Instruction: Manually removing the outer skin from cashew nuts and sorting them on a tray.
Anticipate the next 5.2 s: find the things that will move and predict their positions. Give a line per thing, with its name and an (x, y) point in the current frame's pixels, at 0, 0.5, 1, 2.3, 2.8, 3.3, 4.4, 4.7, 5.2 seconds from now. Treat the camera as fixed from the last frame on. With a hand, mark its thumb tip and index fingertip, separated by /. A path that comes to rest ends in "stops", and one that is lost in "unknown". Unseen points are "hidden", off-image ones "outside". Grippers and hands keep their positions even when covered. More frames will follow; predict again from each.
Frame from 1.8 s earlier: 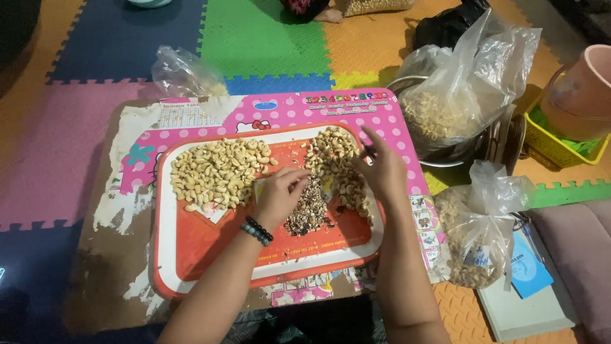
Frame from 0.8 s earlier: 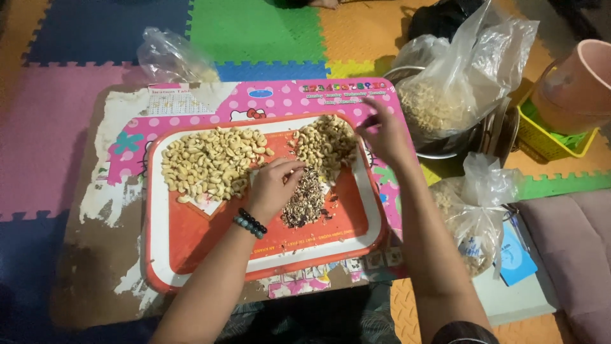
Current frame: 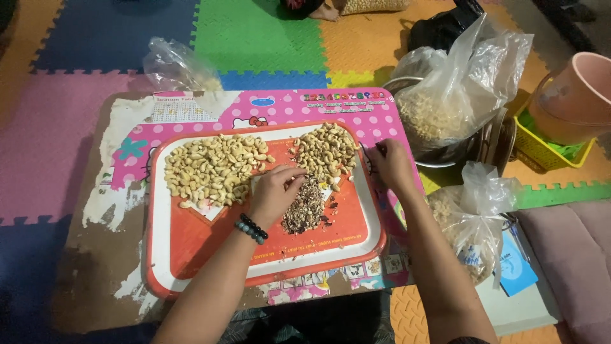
small dark peeling knife: (367, 153) (329, 196) hidden hidden hidden hidden hidden hidden hidden
cashew nut: hidden (295, 146) (286, 158) (286, 161) (289, 157) (290, 158) stops
left hand: (300, 179)/(305, 172) (294, 165)/(293, 147) (280, 157)/(284, 153) (282, 158)/(286, 158) (290, 163)/(287, 152) (290, 162)/(287, 152) (289, 162)/(286, 158) (289, 163)/(288, 156) (283, 166)/(290, 157)
right hand: (367, 152)/(376, 149) (307, 147)/(305, 162) (313, 148)/(301, 154) (298, 171)/(291, 156) (299, 167)/(292, 155) (297, 171)/(291, 155) (297, 168)/(293, 156) (299, 166)/(296, 157) (302, 168)/(296, 160)

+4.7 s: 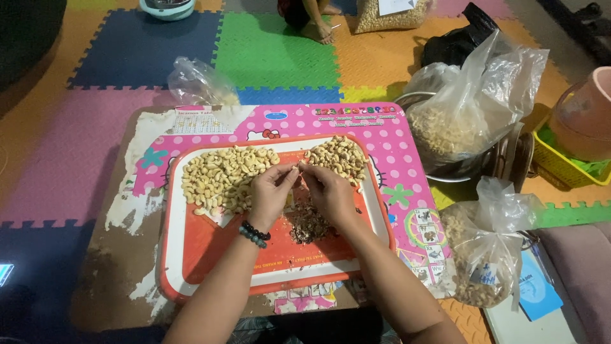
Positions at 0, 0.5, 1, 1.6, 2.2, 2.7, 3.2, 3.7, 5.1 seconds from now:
left hand: (297, 172)/(296, 166) (291, 175)/(297, 167) (291, 194)/(291, 189) (294, 177)/(295, 173) (288, 171)/(290, 171) (295, 173)/(293, 170) (300, 176)/(296, 171) (291, 172)/(289, 163) (300, 177)/(297, 174)
right hand: (306, 175)/(303, 166) (309, 177)/(304, 169) (316, 173)/(313, 165) (308, 176)/(303, 166) (301, 184)/(296, 170) (302, 180)/(299, 166) (304, 177)/(301, 170) (331, 156)/(334, 144) (306, 181)/(302, 171)

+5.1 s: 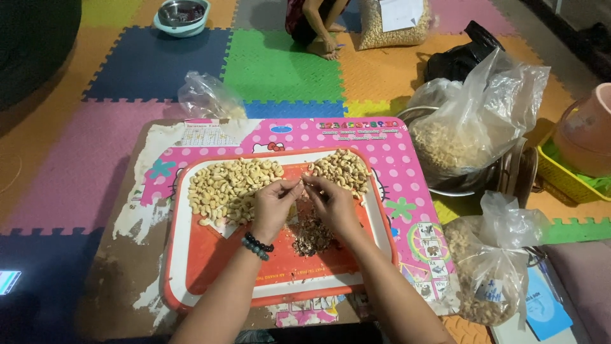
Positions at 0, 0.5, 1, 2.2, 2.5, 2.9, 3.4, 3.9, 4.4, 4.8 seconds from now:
left hand: (303, 186)/(300, 183) (298, 181)/(297, 177) (298, 181)/(298, 179) (294, 177)/(295, 176) (288, 183)/(285, 172) (309, 206)/(315, 201) (296, 195)/(297, 164) (303, 195)/(306, 182) (304, 188)/(303, 178) (303, 187)/(301, 180)
right hand: (308, 190)/(304, 180) (308, 187)/(305, 175) (304, 186)/(301, 173) (330, 175)/(330, 158) (335, 183)/(340, 160) (337, 187)/(339, 163) (344, 183)/(353, 156) (330, 189)/(332, 162) (324, 177)/(321, 163) (310, 192)/(306, 180)

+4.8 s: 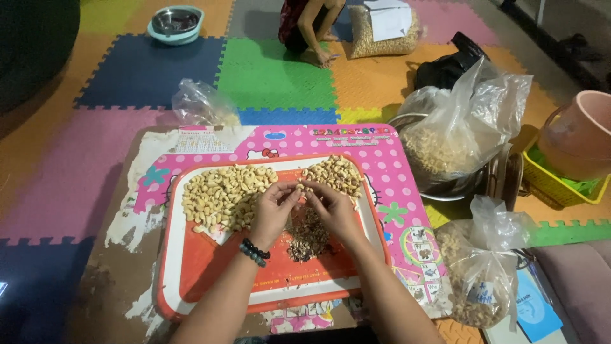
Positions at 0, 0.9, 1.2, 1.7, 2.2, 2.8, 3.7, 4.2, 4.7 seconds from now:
cashew nut: (300, 187) (301, 187) (306, 189) (304, 187) (303, 187) (304, 185) (270, 175) hidden hidden
left hand: (299, 190)/(297, 183) (300, 192)/(298, 185) (302, 191)/(300, 187) (304, 194)/(301, 191) (303, 193)/(300, 189) (299, 190)/(300, 182) (275, 181)/(268, 163) (306, 199)/(306, 185) (297, 188)/(300, 185)
right hand: (306, 195)/(301, 184) (308, 194)/(304, 185) (314, 188)/(308, 180) (307, 193)/(304, 183) (305, 195)/(303, 183) (318, 186)/(313, 178) (347, 191)/(349, 165) (318, 192)/(328, 163) (315, 189)/(309, 174)

